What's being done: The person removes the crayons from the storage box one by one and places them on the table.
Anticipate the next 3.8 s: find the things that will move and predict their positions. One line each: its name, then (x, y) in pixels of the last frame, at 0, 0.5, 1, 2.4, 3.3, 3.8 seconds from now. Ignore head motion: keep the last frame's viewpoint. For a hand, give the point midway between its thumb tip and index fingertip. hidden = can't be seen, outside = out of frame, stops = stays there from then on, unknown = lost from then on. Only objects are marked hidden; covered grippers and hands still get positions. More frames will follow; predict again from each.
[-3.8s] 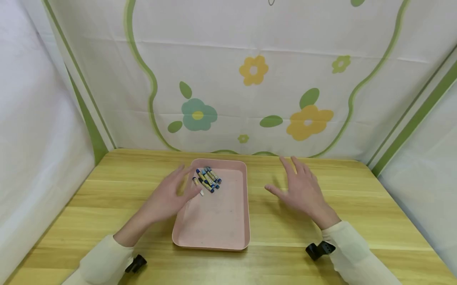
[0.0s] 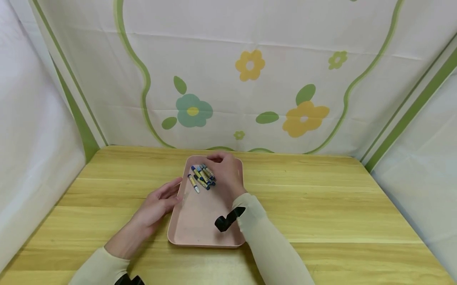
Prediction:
gray-blue crayon in yellow wrapper: (209, 171) (209, 171) (209, 169) (209, 164) (208, 160) (215, 158)
right hand: (204, 160) (205, 167) (206, 170) (204, 161) (205, 159) (212, 156)

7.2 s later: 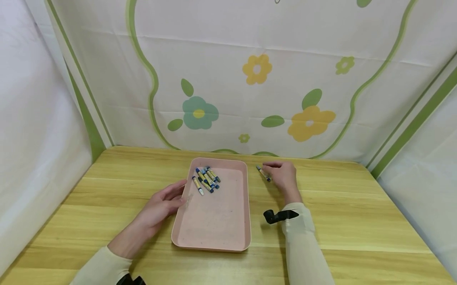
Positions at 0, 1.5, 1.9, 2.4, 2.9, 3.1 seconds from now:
right hand: (264, 166) (255, 155) (244, 155) (234, 155) (222, 157) (218, 157)

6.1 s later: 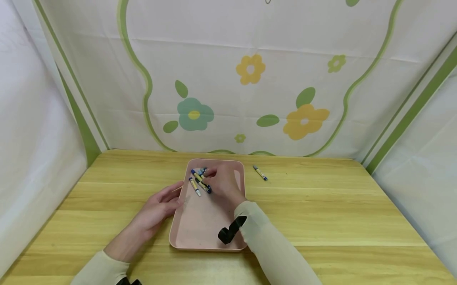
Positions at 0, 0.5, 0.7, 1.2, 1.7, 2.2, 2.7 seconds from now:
light blue crayon in yellow wrapper: (204, 177) (205, 178) (205, 176) (205, 174) (205, 173) (204, 171) (204, 167)
right hand: (202, 179) (203, 177) (203, 176) (203, 174) (202, 172) (202, 170) (203, 166)

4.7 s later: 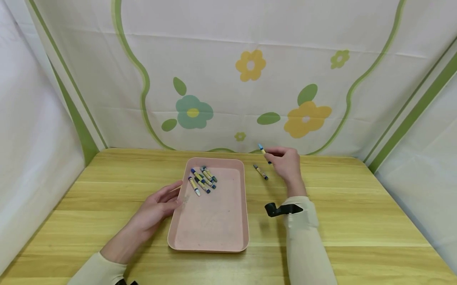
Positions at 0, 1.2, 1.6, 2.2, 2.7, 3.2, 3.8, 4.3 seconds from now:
light blue crayon in yellow wrapper: (265, 154) (264, 169) stops
right hand: (266, 152) (264, 167) (263, 168) (264, 167) (265, 159) (266, 152) (262, 149) (251, 148)

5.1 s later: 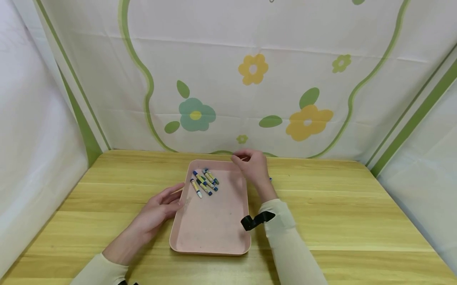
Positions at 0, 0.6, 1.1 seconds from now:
right hand: (231, 156) (216, 161) (210, 162)

